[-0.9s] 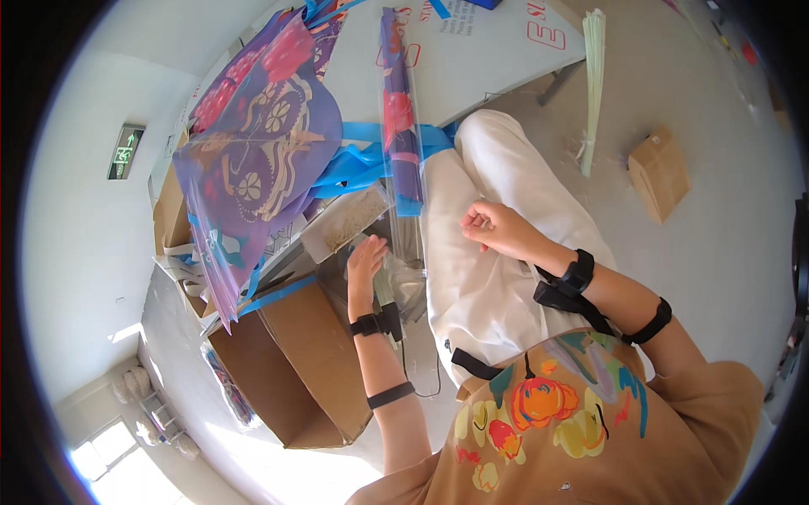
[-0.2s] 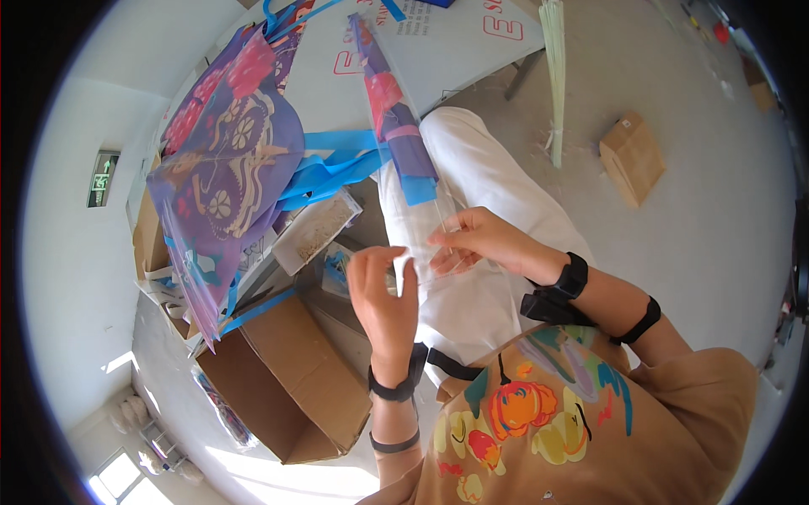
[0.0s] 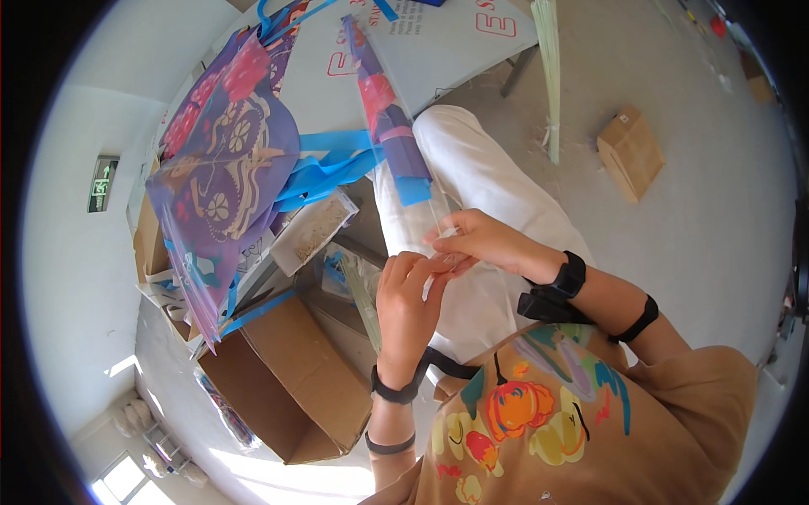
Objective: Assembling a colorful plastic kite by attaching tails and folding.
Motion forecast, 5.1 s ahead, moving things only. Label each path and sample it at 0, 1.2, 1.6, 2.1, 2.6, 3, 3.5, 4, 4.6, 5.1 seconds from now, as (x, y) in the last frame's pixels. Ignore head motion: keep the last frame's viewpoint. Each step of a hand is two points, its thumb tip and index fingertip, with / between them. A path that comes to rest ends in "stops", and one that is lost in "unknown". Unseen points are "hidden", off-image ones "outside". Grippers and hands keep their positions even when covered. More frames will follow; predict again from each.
rolled purple kite in clear plastic sleeve: (389, 120) (390, 120) (389, 108) (377, 104) (422, 91) (425, 113) (422, 117) (326, 213) (296, 460) (283, 451)
left hand: (444, 276)/(441, 269) (452, 272)/(442, 270) (423, 365)/(415, 366) (412, 301)/(388, 283) (472, 262)/(462, 260) (453, 257)/(451, 274) (477, 244)/(474, 251) (416, 264)/(413, 217) (336, 483)/(306, 475) (214, 310)/(224, 303)
right hand: (432, 241)/(427, 241) (458, 252)/(456, 249) (469, 206)/(462, 207) (481, 228)/(475, 227) (532, 229)/(531, 222) (507, 239)/(525, 241) (499, 235)/(492, 220) (457, 270)/(437, 226) (461, 208)/(453, 206) (507, 197)/(499, 186)

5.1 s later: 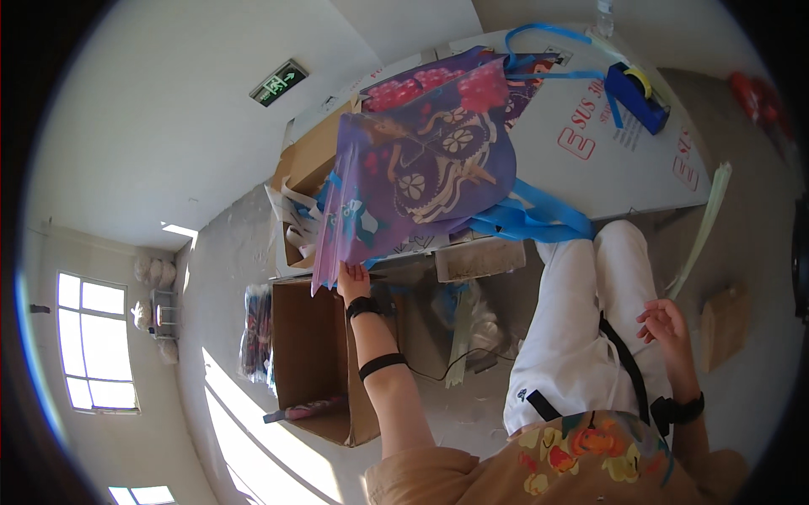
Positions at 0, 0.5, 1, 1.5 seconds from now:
left hand: (334, 259)/(345, 260) (333, 263)/(345, 271) (330, 276)/(321, 286) (351, 254)/(350, 268)

